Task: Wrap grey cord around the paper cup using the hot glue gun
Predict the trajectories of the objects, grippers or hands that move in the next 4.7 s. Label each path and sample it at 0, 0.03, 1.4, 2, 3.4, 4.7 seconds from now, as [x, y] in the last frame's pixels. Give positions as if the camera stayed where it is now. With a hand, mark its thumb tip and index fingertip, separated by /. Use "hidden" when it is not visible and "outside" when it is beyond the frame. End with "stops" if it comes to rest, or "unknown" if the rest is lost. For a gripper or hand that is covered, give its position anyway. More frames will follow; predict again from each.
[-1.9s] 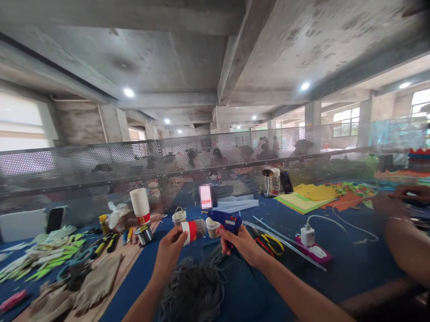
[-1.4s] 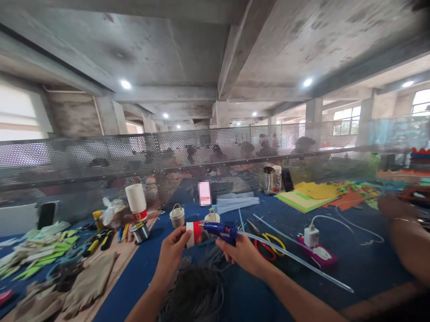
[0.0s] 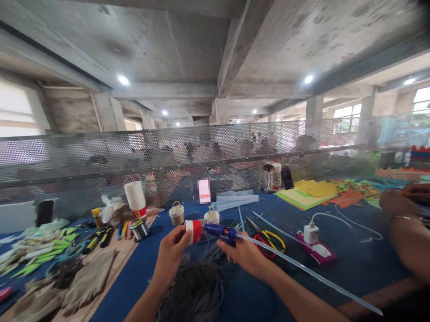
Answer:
right hand: [207, 244]/[211, 252] [207, 243]/[212, 253] [210, 239]/[213, 248] [210, 238]/[212, 246] [210, 240]/[211, 244] [208, 243]/[209, 239]

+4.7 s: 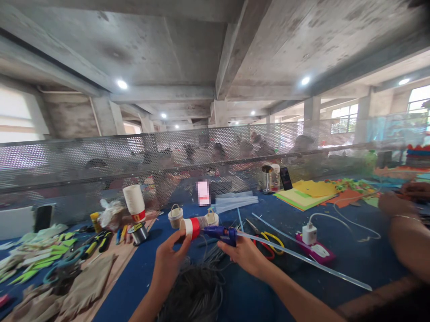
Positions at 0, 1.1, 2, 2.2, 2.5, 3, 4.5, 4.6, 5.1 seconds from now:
red and white paper cup: [193, 227] [197, 232] [199, 234] [198, 232] [200, 231] [205, 237] [212, 248] stops
blue hot glue gun: [224, 234] [227, 231] [223, 236] [225, 233] [232, 226] [237, 221] [239, 216] stops
left hand: [178, 237]/[179, 236] [180, 234]/[180, 234] [182, 233]/[184, 234] [182, 234]/[182, 233] [184, 236]/[185, 232] [191, 242]/[190, 240] [192, 246]/[197, 244] stops
right hand: [206, 246]/[208, 242] [205, 239]/[202, 239] [194, 251]/[199, 253] [196, 249]/[201, 250] [206, 234]/[207, 231] [211, 227]/[212, 226] [217, 222]/[217, 223] stops

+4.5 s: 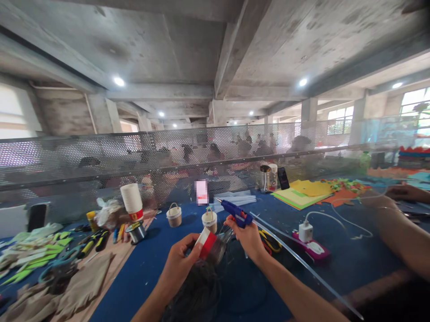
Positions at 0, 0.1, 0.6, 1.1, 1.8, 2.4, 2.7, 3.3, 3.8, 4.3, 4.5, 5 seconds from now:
red and white paper cup: [210, 246] [210, 246] [211, 247] [210, 247] [209, 246] [205, 232] [206, 232] [205, 238] [204, 238] [198, 232] [192, 226] [188, 226]
blue hot glue gun: [237, 215] [237, 215] [237, 215] [235, 216] [229, 221] [231, 220] [231, 221] [234, 219] [233, 221] [231, 222] [229, 225] [227, 229]
left hand: [190, 244]/[195, 242] [191, 243]/[195, 243] [191, 245]/[195, 244] [190, 247]/[194, 244] [187, 245]/[192, 243] [187, 240]/[190, 234] [188, 241]/[191, 235] [187, 241]/[191, 237] [186, 242]/[188, 244] [181, 237]/[182, 241] [176, 233]/[176, 237] [174, 232]/[176, 235]
right hand: [216, 220]/[215, 221] [216, 220]/[215, 221] [215, 221]/[214, 222] [213, 224]/[213, 224] [207, 231]/[209, 234] [208, 231]/[208, 230] [206, 234]/[207, 229] [210, 232]/[212, 229] [210, 234]/[212, 233] [208, 236]/[210, 234] [205, 241]/[208, 239] [204, 238]/[205, 243]

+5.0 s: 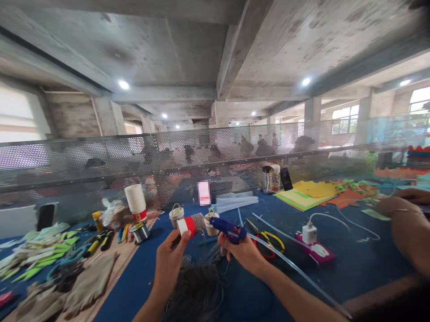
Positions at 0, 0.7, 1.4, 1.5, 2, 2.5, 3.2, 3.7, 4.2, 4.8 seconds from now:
red and white paper cup: [190, 226] [193, 226] [193, 226] [193, 226] [192, 227] [192, 230] [193, 230] [199, 230] [197, 234] [194, 229]
blue hot glue gun: [229, 230] [224, 237] [224, 237] [224, 237] [223, 238] [223, 239] [223, 238] [230, 229] [228, 235] [224, 239]
right hand: [206, 239]/[207, 244] [203, 247]/[207, 251] [203, 247]/[206, 252] [203, 248]/[206, 252] [203, 248]/[206, 251] [203, 250]/[208, 255] [203, 248]/[209, 254] [208, 236]/[209, 240] [206, 243]/[206, 240] [204, 250]/[207, 246]

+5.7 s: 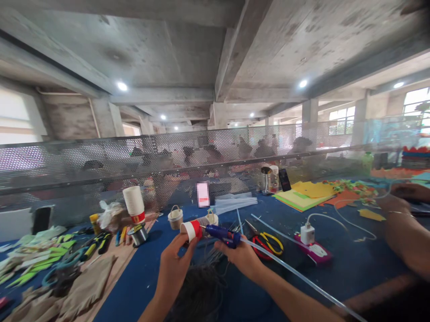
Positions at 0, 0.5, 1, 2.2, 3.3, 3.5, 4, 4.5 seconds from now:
red and white paper cup: [195, 229] [203, 231] [195, 228] [211, 239] [216, 247] stops
blue hot glue gun: [225, 235] [234, 225] [230, 230] [242, 222] stops
left hand: [186, 241]/[186, 234] [188, 244]/[190, 241] [180, 233]/[181, 227] [198, 241]/[197, 244] [199, 248]/[199, 253] stops
right hand: [205, 245]/[207, 246] [212, 230]/[212, 236] [207, 240]/[206, 238] [217, 225]/[218, 224] [217, 226]/[217, 225] stops

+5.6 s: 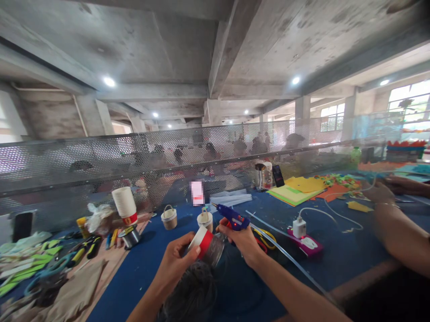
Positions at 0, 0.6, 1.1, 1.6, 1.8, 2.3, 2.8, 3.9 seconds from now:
red and white paper cup: [206, 245] [200, 233] [203, 229] [199, 231] [191, 225] [188, 222] [200, 230] [184, 220]
blue hot glue gun: [233, 217] [231, 217] [228, 219] [227, 222] [229, 221] [220, 233] [232, 219] [227, 225]
left hand: [188, 247]/[189, 253] [181, 236]/[186, 231] [186, 236]/[190, 230] [180, 233]/[185, 232] [180, 233]/[179, 235] [177, 233]/[178, 235] [184, 238]/[185, 243] [169, 227]/[170, 226]
right hand: [208, 227]/[209, 225] [210, 222]/[209, 225] [205, 229]/[206, 226] [204, 230]/[207, 234] [207, 228]/[206, 231] [198, 244]/[204, 250] [209, 224]/[208, 229] [204, 231]/[205, 232]

